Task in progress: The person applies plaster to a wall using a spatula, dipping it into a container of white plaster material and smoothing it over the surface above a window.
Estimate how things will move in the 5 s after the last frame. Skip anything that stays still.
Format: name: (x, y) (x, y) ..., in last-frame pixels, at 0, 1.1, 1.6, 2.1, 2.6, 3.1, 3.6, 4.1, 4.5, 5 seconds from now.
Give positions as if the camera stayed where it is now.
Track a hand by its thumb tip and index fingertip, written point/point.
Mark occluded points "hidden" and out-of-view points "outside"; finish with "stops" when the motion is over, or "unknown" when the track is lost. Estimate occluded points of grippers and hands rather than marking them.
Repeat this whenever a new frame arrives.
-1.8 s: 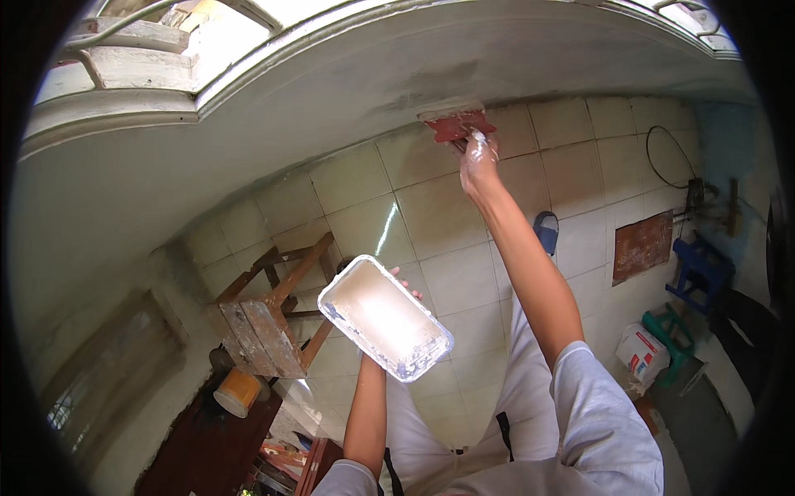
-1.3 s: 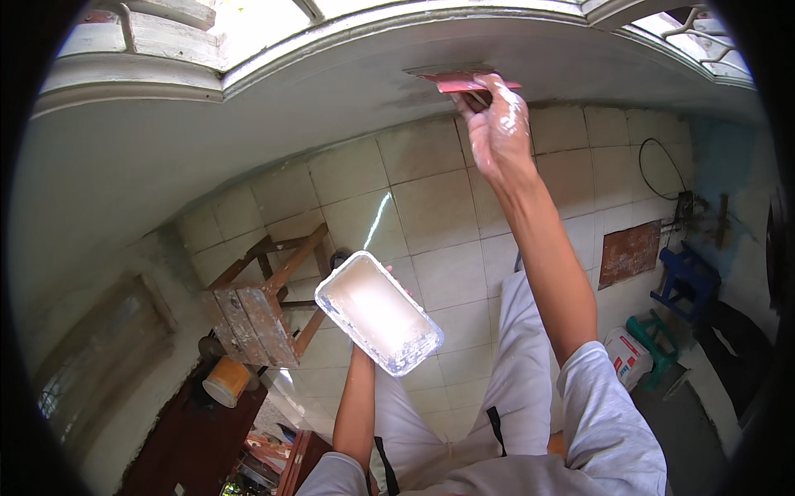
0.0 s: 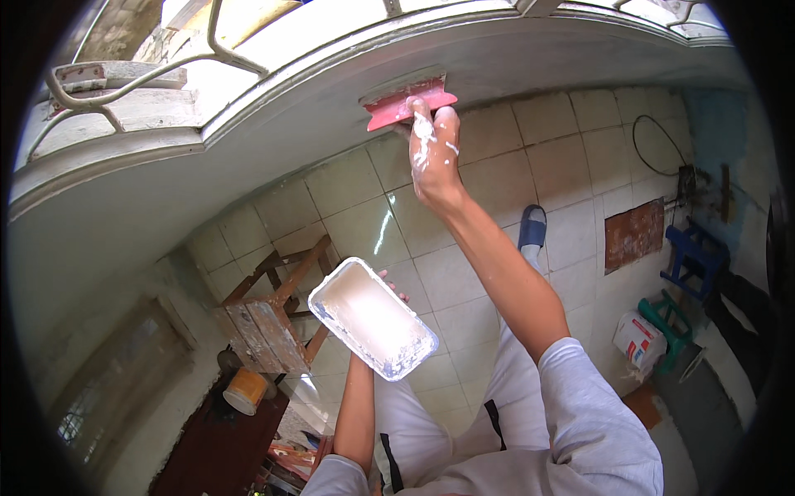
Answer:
red plaster spatula: (406, 102) (409, 98) (426, 112) (458, 127) (404, 120) (404, 109) (458, 118) (454, 146) (450, 165) (442, 60)
left hand: (352, 295)/(381, 276) (358, 294)/(386, 275) (359, 295)/(386, 273) (356, 293)/(386, 269) (354, 294)/(383, 272) (350, 299)/(383, 278) (360, 300)/(386, 280) (363, 286)/(389, 266) (371, 283)/(395, 263) (357, 296)/(386, 272)
right hand: (418, 103)/(413, 120) (410, 96)/(410, 102) (425, 112)/(419, 114) (464, 127)/(459, 124) (419, 127)/(416, 152) (408, 106)/(402, 131) (462, 115)/(456, 114) (476, 171)/(457, 159) (468, 195)/(462, 173) (454, 53)/(446, 62)

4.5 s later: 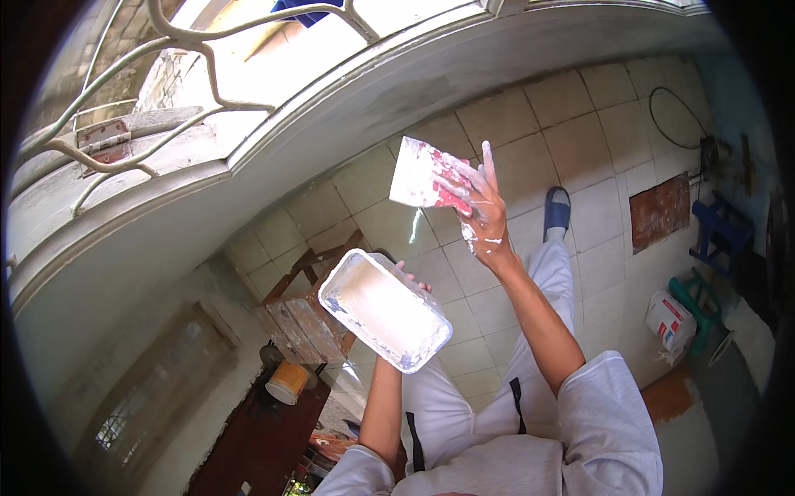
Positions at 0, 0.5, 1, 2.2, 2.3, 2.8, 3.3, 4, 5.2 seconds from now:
red plaster spatula: (430, 176) (404, 73) (393, 97) (411, 272) (416, 259) (449, 281) (472, 281) (324, 144) (392, 101)
white rectangular plaster container: (385, 310) (380, 317) (380, 320) (405, 270) (416, 267) (425, 274) (408, 272) (373, 316) (368, 323)
left hand: (377, 287)/(401, 265) (366, 299)/(393, 274) (364, 303)/(391, 279) (361, 268)/(391, 245) (367, 263)/(398, 241) (368, 258)/(404, 234) (379, 254)/(407, 232) (354, 304)/(379, 281) (354, 310)/(377, 287)
right hand: (449, 204)/(443, 181) (415, 63)/(408, 74) (390, 95)/(392, 111) (438, 293)/(428, 270) (437, 283)/(427, 257) (461, 285)/(465, 258) (484, 279)/(480, 243) (320, 153)/(329, 162) (426, 88)/(419, 93)

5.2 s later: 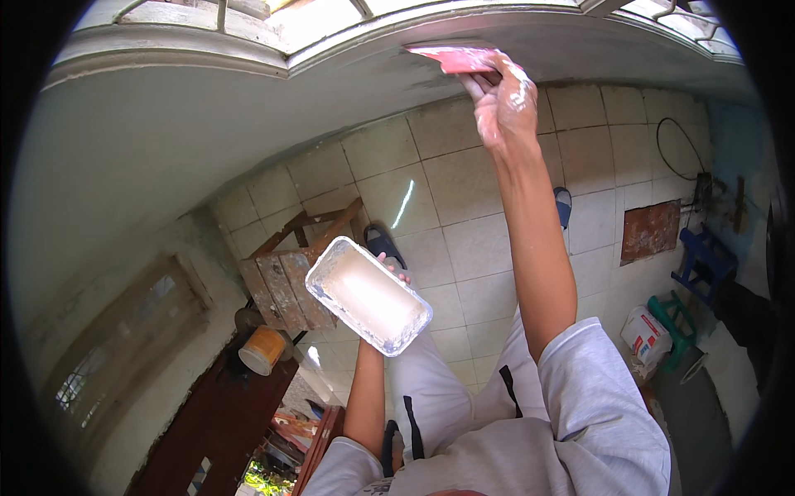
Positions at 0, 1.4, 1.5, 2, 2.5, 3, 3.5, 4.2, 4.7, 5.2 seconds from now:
red plaster spatula: (456, 58) (433, 76) (389, 65) (405, 68) (409, 74) (409, 91) (450, 91) (432, 77) (441, 86) (392, 114)
left hand: (355, 279)/(383, 257) (357, 274)/(384, 252) (358, 274)/(383, 254) (359, 274)/(385, 253) (358, 277)/(383, 256) (357, 278)/(383, 256) (353, 281)/(380, 258) (350, 288)/(373, 265) stops
right hand: (495, 55)/(486, 58) (435, 72)/(432, 83) (392, 58)/(390, 81) (425, 57)/(419, 66) (413, 67)/(412, 82) (400, 89)/(398, 104) (441, 108)/(439, 111) (418, 83)/(419, 91) (427, 104)/(428, 108) (381, 131)/(383, 134)

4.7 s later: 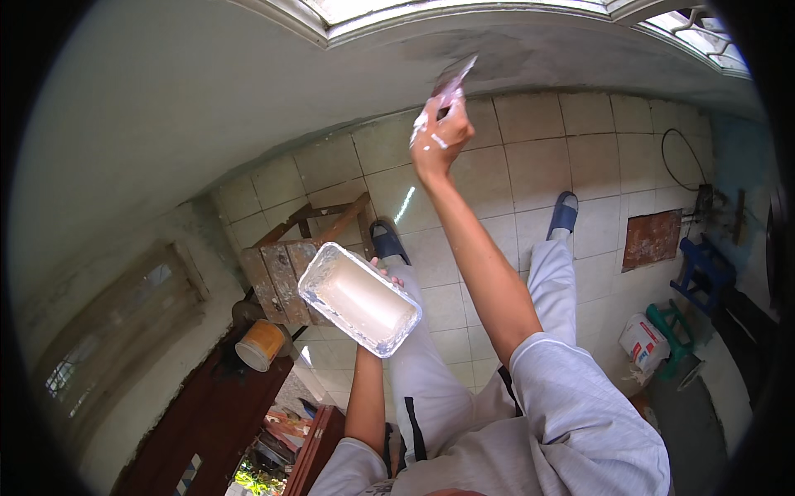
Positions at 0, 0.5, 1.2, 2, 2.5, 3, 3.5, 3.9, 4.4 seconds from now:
red plaster spatula: (452, 81) (402, 107) (447, 67) (536, 107) (392, 162) (494, 229) (538, 242) (562, 223) (526, 63)
white rectangular plaster container: (360, 299) (357, 301) (357, 302) (355, 300) (368, 286) (463, 234) (480, 234) (473, 219) (415, 252)
left hand: (352, 287)/(374, 262) (349, 287)/(372, 263) (347, 290)/(372, 266) (348, 287)/(370, 264) (348, 271)/(377, 251) (403, 216)/(442, 197) (423, 204)/(465, 192) (430, 193)/(466, 185) (380, 234)/(414, 217)
right hand: (438, 98)/(438, 102) (390, 124)/(392, 127) (414, 79)/(414, 89) (526, 111)/(522, 109) (402, 184)/(406, 169) (504, 256)/(505, 232) (556, 244)/(558, 223) (578, 220)/(571, 198) (512, 65)/(508, 73)

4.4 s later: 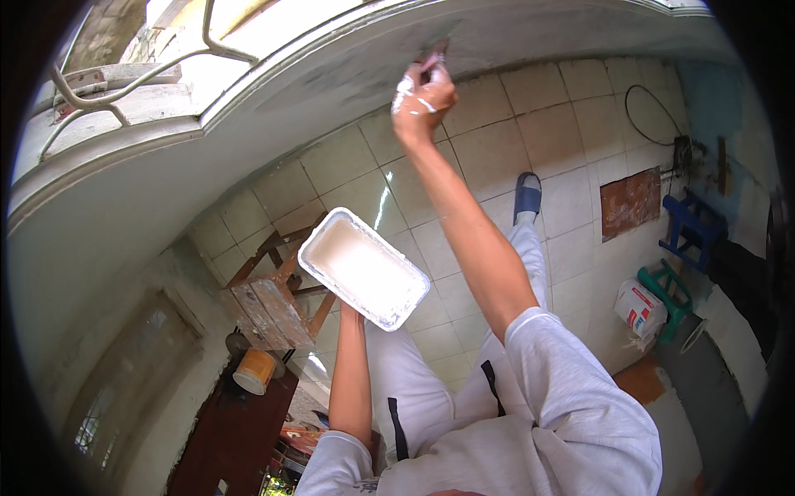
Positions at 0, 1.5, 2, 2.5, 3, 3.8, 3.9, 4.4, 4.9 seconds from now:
red plaster spatula: (434, 60) (394, 54) (422, 86) (467, 45) (348, 100) (353, 114) (394, 86) (316, 117) (304, 108)
white rectangular plaster container: (364, 269) (339, 298) (330, 304) (344, 295) (336, 303) (327, 312) stops
left hand: (327, 258)/(358, 235) (319, 287)/(341, 264) (310, 294)/(331, 269) (322, 285)/(346, 260) (310, 296)/(334, 271) (306, 305)/(327, 280) (308, 305)/(326, 282) (312, 301)/(331, 278) (315, 303)/(334, 278)
right hand: (417, 66)/(416, 75) (372, 74)/(377, 80) (412, 109)/(415, 110) (461, 67)/(461, 61) (354, 125)/(353, 109) (344, 136)/(346, 129) (378, 108)/(379, 115) (321, 143)/(325, 137) (305, 137)/(309, 135)

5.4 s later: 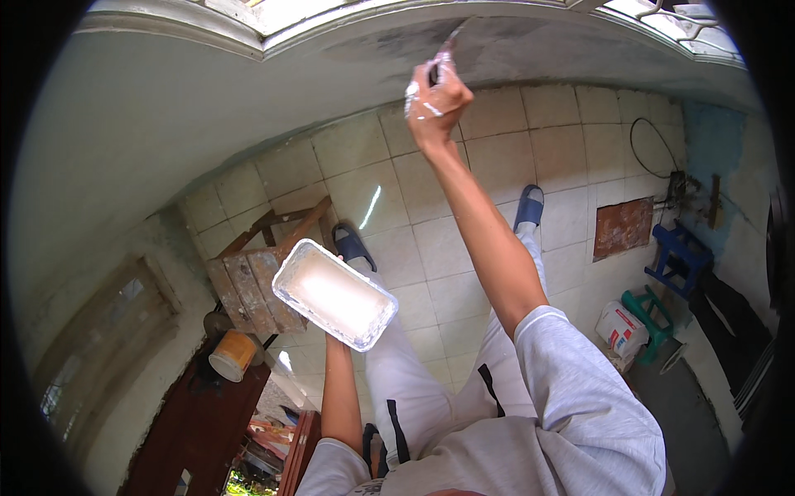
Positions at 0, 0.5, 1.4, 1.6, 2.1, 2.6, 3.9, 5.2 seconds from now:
red plaster spatula: (447, 50) (537, 87) (559, 39) (452, 66) (523, 38) (543, 74) (372, 111) (582, 38)
white rectangular plaster container: (335, 295) (345, 278) (376, 262) (381, 260) (368, 267) (357, 272) (353, 278) (414, 246)
left hand: (316, 283)/(335, 261) (335, 263)/(358, 245) (357, 245)/(391, 227) (363, 242)/(395, 224) (350, 251)/(382, 232) (348, 255)/(370, 236) (345, 262)/(367, 242) (408, 228)/(429, 212)
right hand: (422, 73)/(425, 77) (530, 91)/(525, 96) (546, 48)/(543, 54) (451, 86)/(452, 82) (507, 50)/(504, 55) (534, 90)/(535, 84) (392, 134)/(389, 115) (570, 44)/(567, 46)

